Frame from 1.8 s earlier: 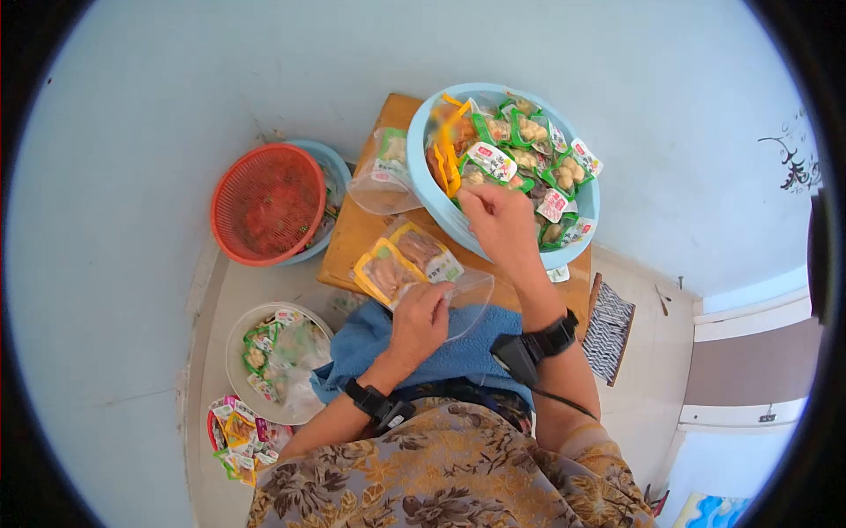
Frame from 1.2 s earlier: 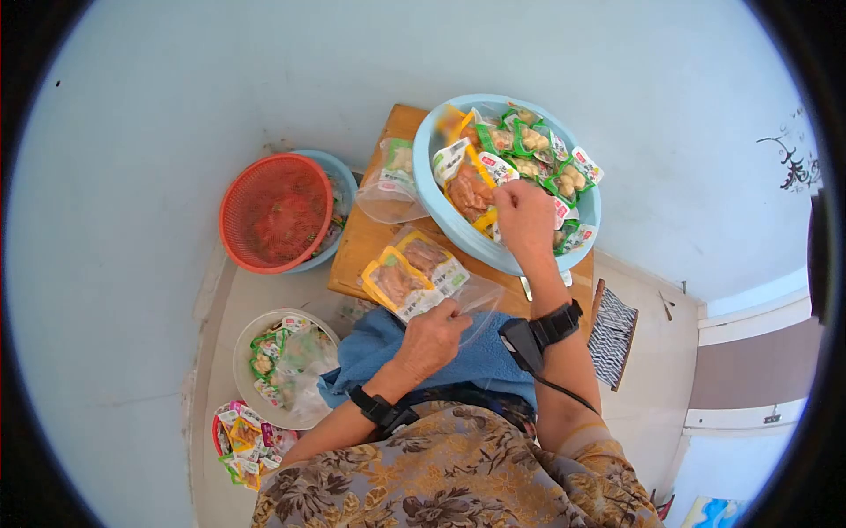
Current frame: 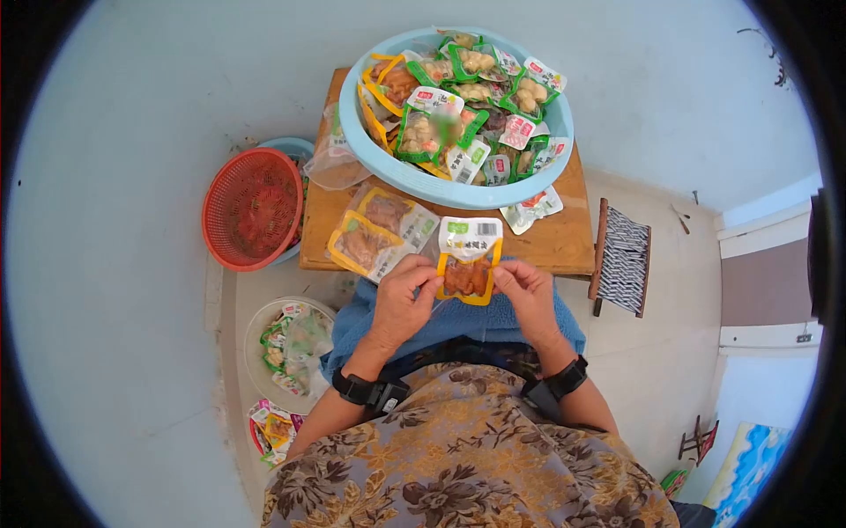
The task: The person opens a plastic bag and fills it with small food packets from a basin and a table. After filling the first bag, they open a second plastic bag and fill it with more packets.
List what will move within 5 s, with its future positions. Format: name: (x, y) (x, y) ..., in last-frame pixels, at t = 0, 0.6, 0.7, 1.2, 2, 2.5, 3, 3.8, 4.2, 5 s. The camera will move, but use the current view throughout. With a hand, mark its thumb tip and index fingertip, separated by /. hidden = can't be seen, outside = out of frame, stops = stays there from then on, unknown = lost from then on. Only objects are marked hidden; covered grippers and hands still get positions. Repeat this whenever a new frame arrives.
clear zip bag with yellow snack packets: (390, 238) (405, 243) (407, 243) (408, 242) (402, 238) (403, 239) (411, 248) (411, 251) (423, 260) (478, 305)
yellow meat snack packet: (468, 260) (482, 297) (484, 297) (493, 287) (410, 227) (390, 215) (405, 220) (406, 222) hidden hidden
left hand: (439, 279)/(436, 274) (449, 297)/(451, 291) (449, 295)/(452, 289) (446, 283)/(458, 257) (449, 284)/(460, 262) (448, 286)/(461, 267) (421, 330)/(430, 312) (426, 332)/(429, 325) (369, 339)/(374, 330) (378, 317)/(376, 312)
right hand: (493, 272)/(489, 267) (494, 302)/(495, 291) (498, 304)/(498, 294) (510, 294)/(500, 286) (427, 248)/(419, 228) (404, 231)/(399, 218) (453, 255)/(446, 247) (492, 250)/(486, 237) (493, 253)/(493, 245) (548, 278)/(547, 280)

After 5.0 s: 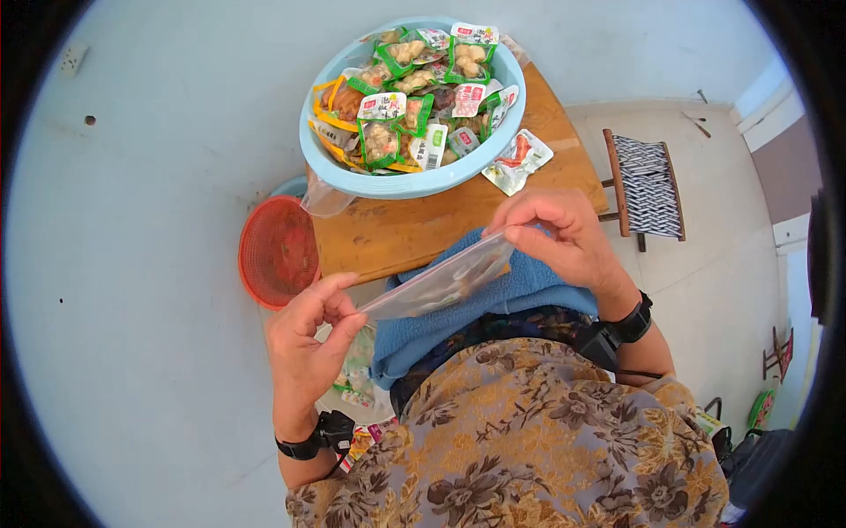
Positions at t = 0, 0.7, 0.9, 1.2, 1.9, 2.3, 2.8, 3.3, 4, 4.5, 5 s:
clear zip bag with yellow snack packets: (440, 282) (428, 283) (441, 289) (475, 280) (474, 289) (469, 290) (468, 292) (478, 304) (451, 303) (458, 303) (470, 262)
left hand: (358, 316)/(352, 312) (373, 311)/(361, 292) (428, 310)/(400, 278) (463, 300)/(453, 285) (471, 315)/(461, 303) (470, 310)/(454, 306) (466, 311)/(459, 300) (456, 324)/(456, 324) (454, 262)/(447, 272) (459, 277)/(455, 284) (444, 255)/(446, 263)
right hand: (507, 235)/(508, 237) (514, 247)/(512, 250) (507, 263)/(507, 267) (507, 274)/(507, 275) (506, 284)/(502, 281) (488, 298)/(493, 294) (494, 299)/(502, 295) (486, 321)/(468, 287) (496, 329)/(489, 311) (493, 307)/(470, 278) (501, 279)/(491, 251)

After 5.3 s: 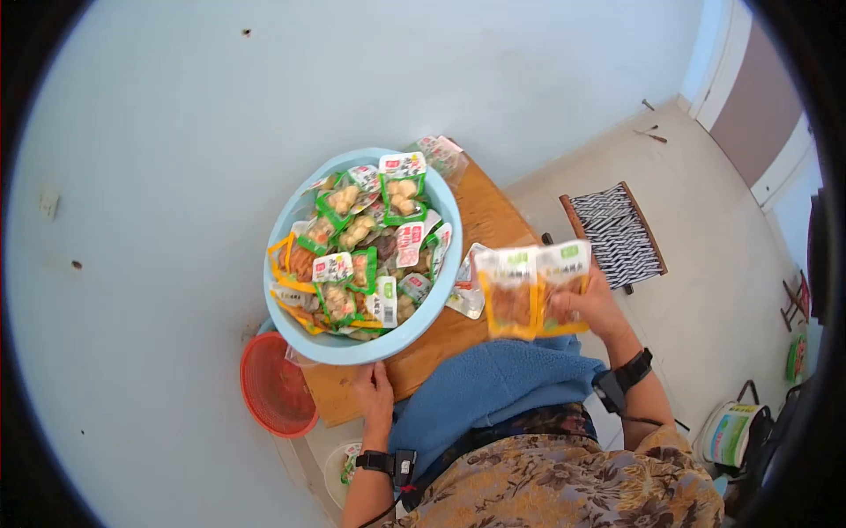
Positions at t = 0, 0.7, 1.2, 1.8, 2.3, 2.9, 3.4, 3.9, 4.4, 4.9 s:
clear zip bag with yellow snack packets: (533, 289) (480, 204) (462, 201) (474, 199) (481, 217) stops
clear zip bag: hidden hidden hidden hidden hidden (397, 495) (397, 495) (400, 492) (386, 496) (327, 497)
left hand: (381, 363)/(379, 362) (378, 362)/(371, 359) (394, 379)/(382, 367) (381, 359)/(375, 362) (365, 396)/(367, 401) (345, 498)/(353, 501) (377, 497)/(376, 498) (407, 496)/(397, 494) (378, 505)/(381, 507) (331, 504)/(335, 498)
right hand: (551, 303)/(548, 275) (485, 191)/(477, 181) (459, 198)/(470, 191) (472, 213)/(483, 197) (454, 380)/(454, 372) (455, 376)/(456, 378) (454, 375)/(457, 376) (455, 376)/(457, 376) (454, 375)/(457, 376) (444, 383)/(444, 378)

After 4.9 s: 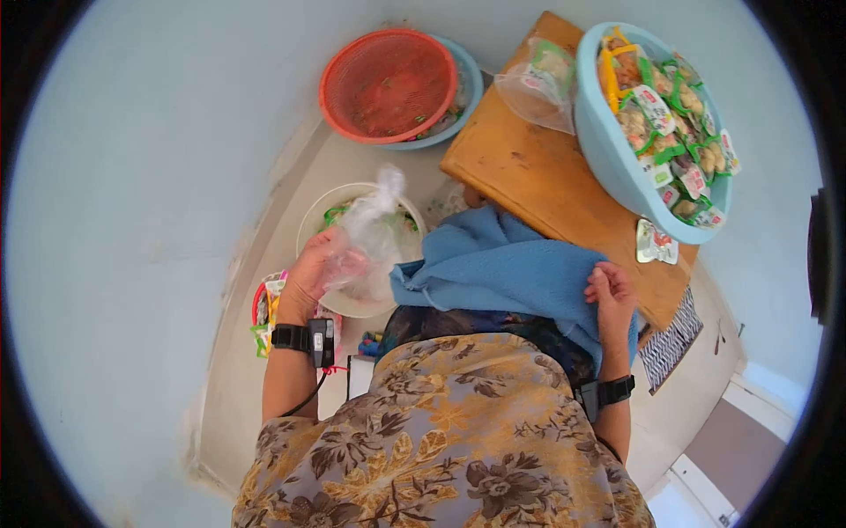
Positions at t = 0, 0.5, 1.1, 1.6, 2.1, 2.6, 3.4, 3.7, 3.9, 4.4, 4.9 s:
clear zip bag: (364, 231) (566, 292) (597, 254) (594, 273) (592, 284) (580, 259) (622, 198) (595, 223) (578, 222) stops
left hand: (343, 239)/(353, 237) (525, 237)/(522, 263) (551, 242)/(552, 250) (521, 249)/(518, 249) (522, 255)/(518, 267) (511, 226)/(516, 242) (562, 253)/(573, 246) (581, 264)/(584, 259) (576, 260)/(573, 261) (576, 240)/(578, 235) (571, 278)/(590, 252)
right hand: (596, 271)/(595, 267) (593, 284)/(616, 269) (607, 295)/(630, 296) (657, 284)/(649, 286) (658, 285)/(649, 282) (603, 307)/(608, 287) (618, 283)/(607, 272) (588, 260)/(576, 259) (586, 256)/(575, 262) (582, 270)/(584, 271) (602, 254)/(615, 237)

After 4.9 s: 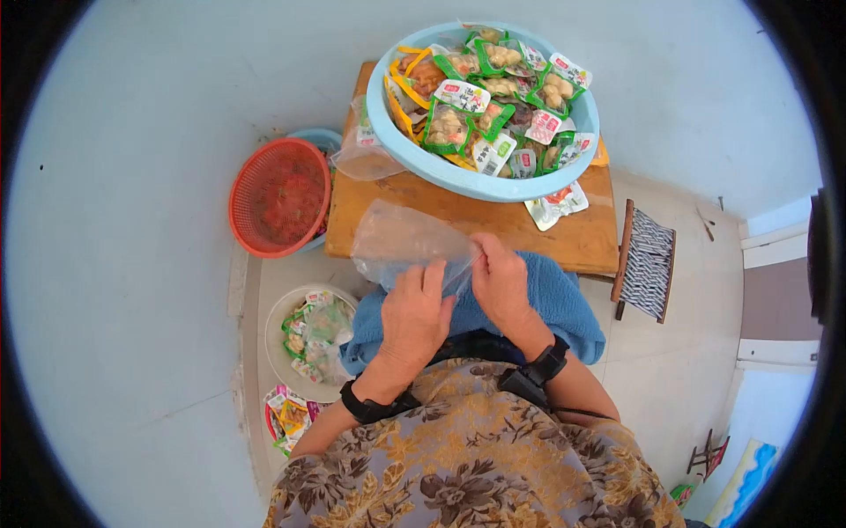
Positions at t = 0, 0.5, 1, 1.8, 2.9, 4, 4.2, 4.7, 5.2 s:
clear zip bag: (410, 246) (400, 252) (402, 251) (410, 252) (394, 261) (421, 244) (434, 246) (437, 236) (446, 231)
green snack packet with white label: (568, 150) (568, 150) (568, 150) (568, 150) (566, 152) (577, 250) (547, 279) (508, 292) (469, 262)
left hand: (446, 294)/(443, 266) (437, 290)/(442, 276) (445, 284)/(442, 280) (435, 266)/(438, 252) (438, 302)/(440, 292) (450, 261)/(449, 259) (468, 261)/(466, 259) (480, 265)/(479, 260) (494, 274)/(497, 265)
right hand: (473, 255)/(476, 235) (470, 264)/(468, 251) (467, 267)/(472, 242) (456, 326)/(462, 321) (569, 142)/(582, 142) (596, 251)/(591, 244) (569, 281)/(569, 279) (523, 287)/(522, 284) (498, 282)/(487, 266)

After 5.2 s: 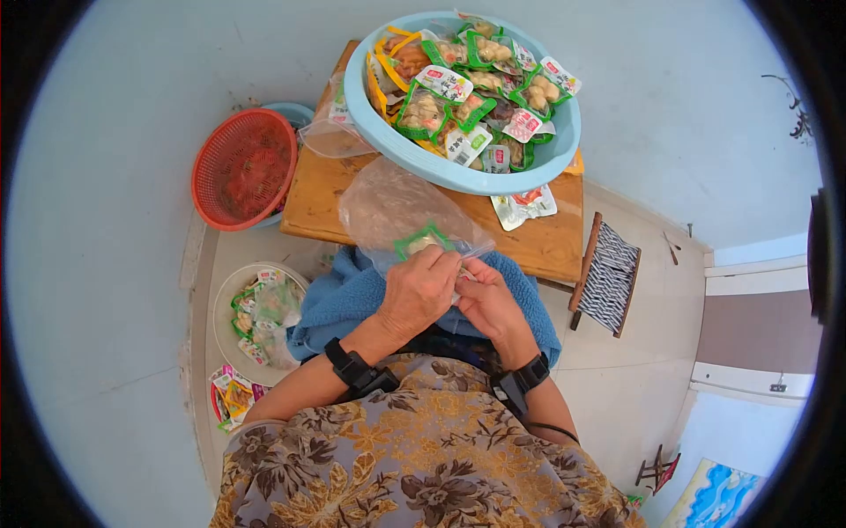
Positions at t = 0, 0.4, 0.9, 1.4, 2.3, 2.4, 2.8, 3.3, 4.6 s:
clear zip bag: (407, 218) (392, 213) (384, 212) (382, 212) (379, 211) (379, 211) (381, 212) (389, 215) (393, 215)
green snack packet with white label: (428, 253) (384, 235) (366, 231) (351, 226) (348, 225) (347, 227) (348, 227) (354, 228) (359, 228)
green snack packet with white label: (431, 103) (431, 103) (431, 103) (431, 103) (431, 103) (431, 103) (440, 102) (543, 189) (478, 286)
left hand: (453, 268)/(457, 258) (451, 262)/(452, 254) (437, 253)/(439, 243) (429, 246)/(432, 238) (424, 256)/(425, 250) (425, 257)/(425, 250) (428, 255)/(428, 249) (431, 252)/(432, 248) (439, 252)/(440, 246)
right hand: (456, 277)/(446, 259) (422, 244)/(409, 234) (404, 246)/(397, 242) (406, 252)/(402, 250) (447, 94)/(469, 63) (443, 91)/(463, 62) (466, 99)/(464, 94) (584, 194)/(574, 197) (492, 287)/(491, 279)

